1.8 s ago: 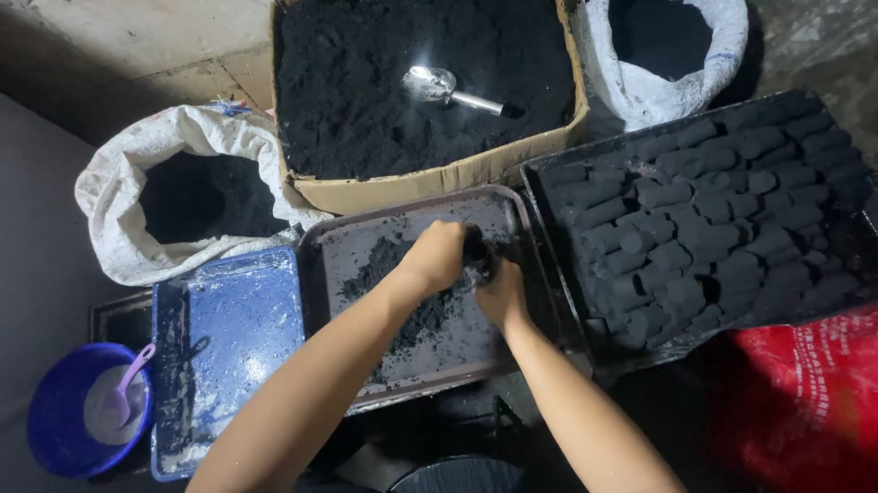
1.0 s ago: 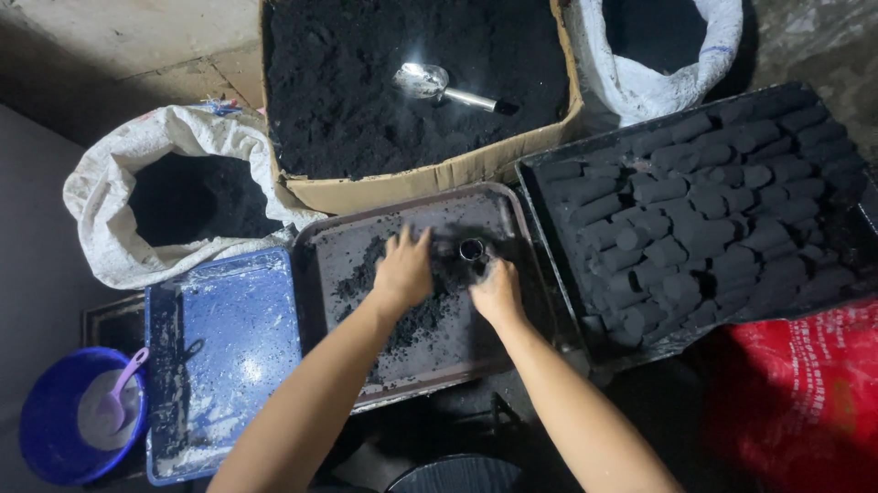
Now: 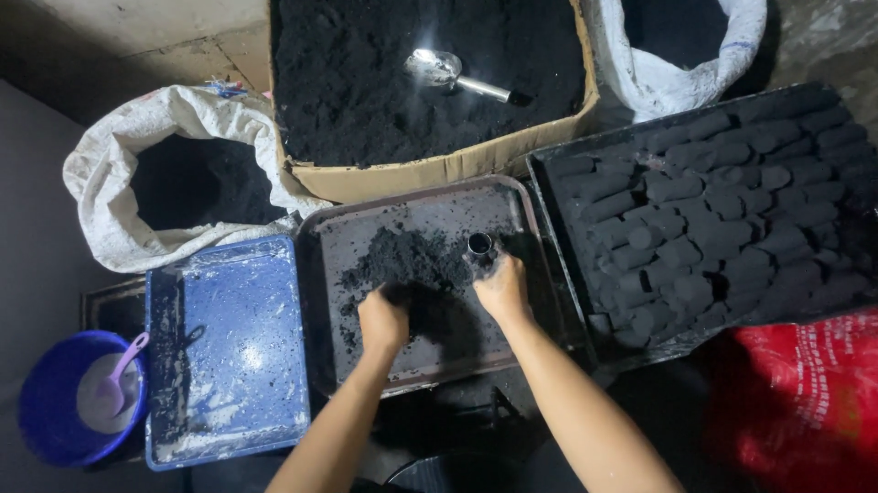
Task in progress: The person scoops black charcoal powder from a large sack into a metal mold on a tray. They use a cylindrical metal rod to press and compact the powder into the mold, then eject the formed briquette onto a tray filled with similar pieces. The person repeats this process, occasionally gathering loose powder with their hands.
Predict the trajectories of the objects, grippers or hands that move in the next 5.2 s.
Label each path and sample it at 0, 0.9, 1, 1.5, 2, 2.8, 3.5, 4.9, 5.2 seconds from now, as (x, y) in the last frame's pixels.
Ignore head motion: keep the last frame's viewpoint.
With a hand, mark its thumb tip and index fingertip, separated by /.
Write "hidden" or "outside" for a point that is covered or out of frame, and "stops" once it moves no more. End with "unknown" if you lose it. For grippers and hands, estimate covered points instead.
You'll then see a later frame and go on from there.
left hand: (395, 304)/(403, 296) (469, 251)/(478, 242) (468, 248)/(481, 239) (487, 253)/(496, 246) (444, 262)/(464, 215) (399, 314)/(401, 287) (453, 243)/(464, 244) (399, 287)/(386, 233) (407, 287)/(387, 257)

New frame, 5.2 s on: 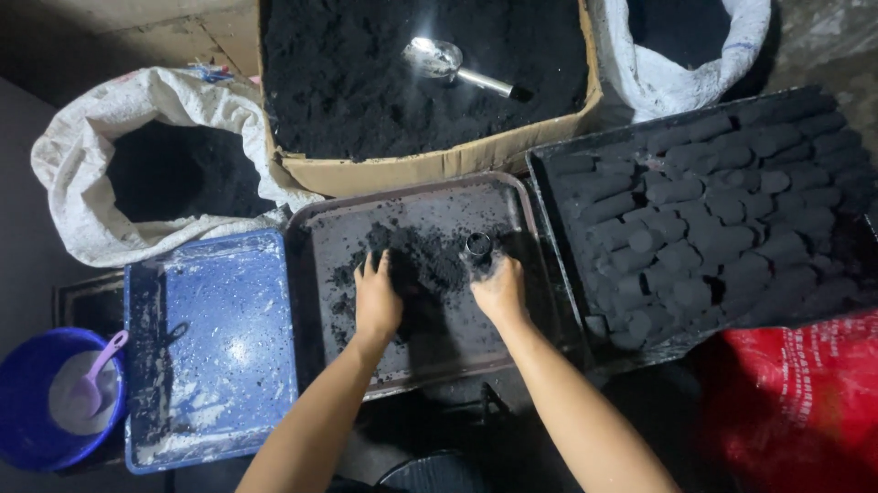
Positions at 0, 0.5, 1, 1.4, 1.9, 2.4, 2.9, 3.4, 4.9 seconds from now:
left hand: (404, 288)/(384, 256) (395, 284)/(413, 271) (456, 255)/(461, 255) (469, 241)/(472, 232) (469, 236)/(469, 238) (426, 332)/(362, 301) (418, 310)/(379, 281) (396, 360)/(402, 299) (466, 252)/(485, 238)

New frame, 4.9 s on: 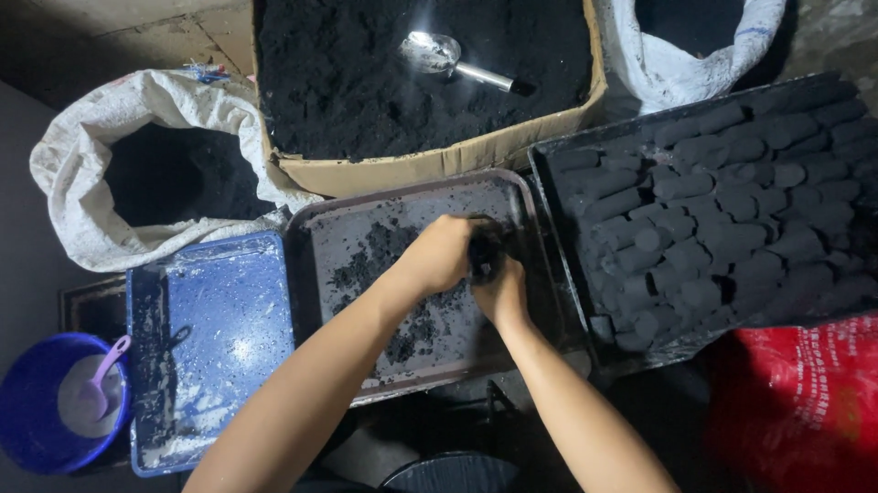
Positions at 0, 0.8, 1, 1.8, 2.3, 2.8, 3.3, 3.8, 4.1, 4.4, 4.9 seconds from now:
left hand: (464, 251)/(484, 236) (415, 315)/(432, 300) (425, 296)/(442, 274) (456, 252)/(496, 222) (464, 258)/(479, 239) (466, 264)/(468, 246) (468, 262)/(467, 247) (466, 255)/(467, 235) (414, 324)/(422, 272) (422, 330)/(432, 315) (393, 348)/(406, 314)
right hand: (481, 269)/(481, 261) (479, 270)/(475, 267) (480, 268)/(475, 266) (477, 268)/(478, 259) (489, 275)/(490, 270) (489, 268)/(501, 262) (489, 244)/(494, 236) (462, 259)/(470, 240) (476, 271)/(471, 252) (476, 275)/(487, 241) (430, 316)/(422, 271)

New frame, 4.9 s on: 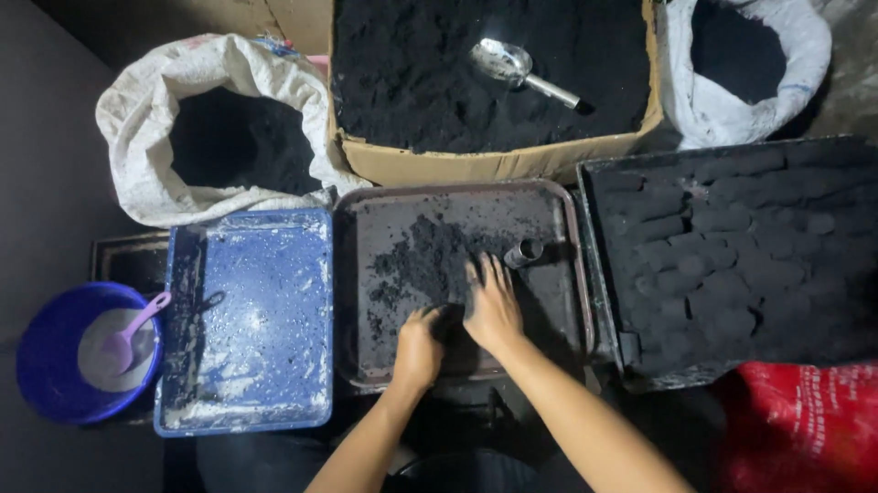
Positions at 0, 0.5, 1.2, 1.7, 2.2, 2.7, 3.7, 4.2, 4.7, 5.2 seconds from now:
metal tube mold: (523, 253) (523, 253) (523, 253) (523, 253) (523, 253) (523, 253) (524, 254) (521, 254) (513, 285) (495, 303)
left hand: (435, 337)/(450, 306) (432, 320)/(442, 297) (428, 333)/(445, 308) (421, 329)/(442, 303) (491, 268)/(520, 239) (526, 243)/(551, 244) (539, 263)/(531, 252) (538, 264)/(533, 244) (528, 296)/(527, 277) (512, 318)/(508, 313)
right hand: (473, 311)/(471, 266) (480, 322)/(473, 304) (555, 271)/(539, 247) (556, 261)/(553, 260) (509, 371)/(497, 337) (507, 370)/(502, 340) (538, 248)/(538, 244) (539, 243)/(544, 236) (568, 314)/(567, 306) (571, 365)/(565, 362)

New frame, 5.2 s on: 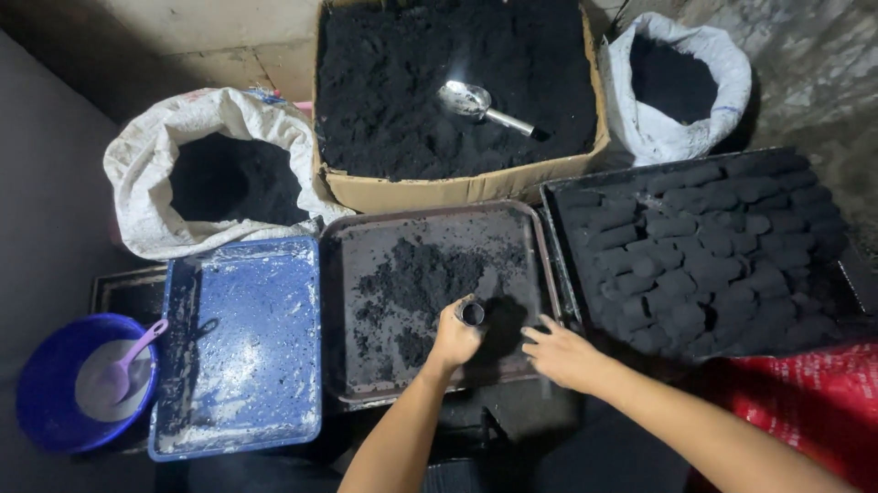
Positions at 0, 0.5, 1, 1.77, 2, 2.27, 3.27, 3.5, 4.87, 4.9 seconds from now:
metal tube mold: (471, 314) (473, 314) (474, 315) (468, 313) (470, 314) (479, 304) (486, 296) (472, 311) (463, 309) (462, 310)
dark cylindrical pressing rod: (539, 303) (544, 281) (564, 253) (532, 288) (523, 289) (531, 269) (525, 260) (522, 270) stops
left hand: (484, 324)/(480, 320) (481, 325)/(481, 320) (481, 328)/(483, 319) (479, 324)/(482, 316) (479, 323)/(480, 316) (495, 308)/(483, 289) (498, 298)/(489, 304) (485, 300)/(466, 280) (490, 314)/(483, 293) (492, 316)/(482, 291)
right hand: (541, 364)/(535, 362) (521, 288)/(533, 289) (534, 237)/(532, 246) (488, 261)/(498, 291) (474, 260)/(479, 293) (479, 249)/(478, 272) (487, 244)/(500, 268) (489, 245)/(501, 275) (482, 246)/(493, 266) (481, 245)/(494, 263)

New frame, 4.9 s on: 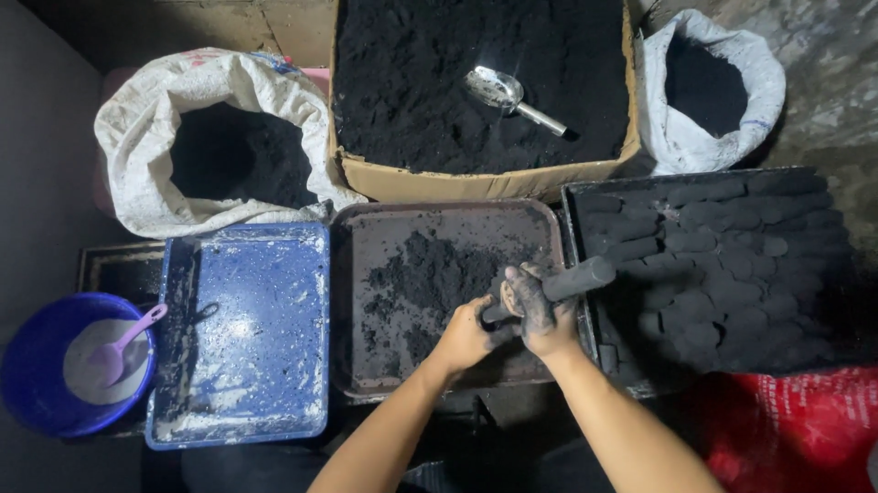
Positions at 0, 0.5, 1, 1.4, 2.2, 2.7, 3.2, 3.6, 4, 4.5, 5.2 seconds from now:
dark cylindrical pressing rod: (549, 292) (548, 282) (550, 283) (531, 300) (559, 368) (555, 310) (568, 287) (552, 297) (560, 290) (558, 329) (569, 301)
left hand: (520, 333)/(509, 304) (535, 311)/(528, 288) (530, 307)/(523, 270) (496, 352)/(497, 313) (484, 334)/(481, 310) (512, 333)/(505, 289) (540, 315)/(534, 294) (518, 314)/(517, 288) (521, 320)/(525, 287) (503, 341)/(500, 320) (483, 339)/(494, 331)
right hand: (516, 260)/(527, 278) (509, 264)/(510, 280) (524, 293)/(525, 295) (500, 281)/(496, 298) (552, 336)/(554, 336) (510, 290)/(521, 295) (525, 268)/(525, 289) (525, 279)/(524, 290) (524, 262)/(516, 285) (519, 307)/(524, 332) (525, 284)/(541, 287)

